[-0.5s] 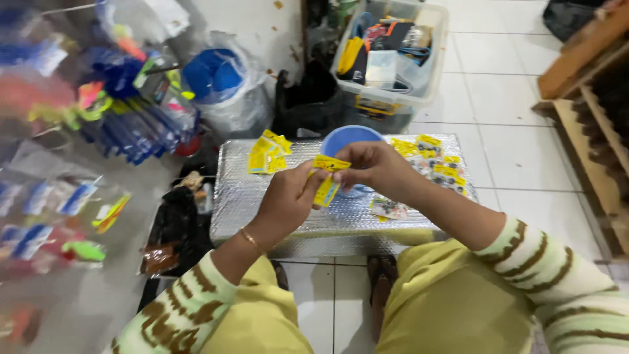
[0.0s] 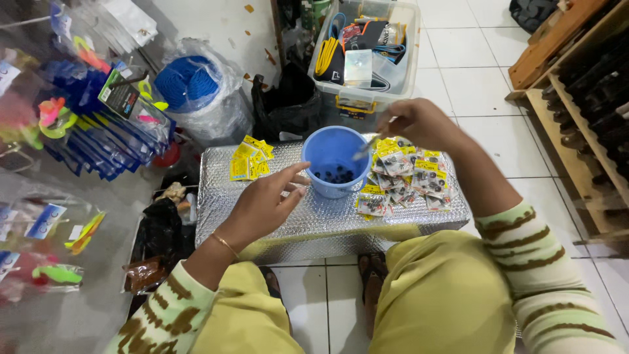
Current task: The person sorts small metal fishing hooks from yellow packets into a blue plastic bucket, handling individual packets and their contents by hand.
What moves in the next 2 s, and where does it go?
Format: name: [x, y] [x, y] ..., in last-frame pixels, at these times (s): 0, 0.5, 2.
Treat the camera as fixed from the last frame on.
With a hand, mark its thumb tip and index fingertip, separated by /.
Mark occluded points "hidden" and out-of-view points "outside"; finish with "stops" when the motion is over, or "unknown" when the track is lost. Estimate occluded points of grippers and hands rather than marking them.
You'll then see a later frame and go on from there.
small clear packet with yellow label: [368, 147] [422, 162] hidden
left hand: [301, 192]/[306, 163] [306, 193]/[310, 170] [215, 138]/[203, 118]
right hand: [385, 131]/[373, 125] [426, 152]/[427, 153] [279, 171]/[266, 157]

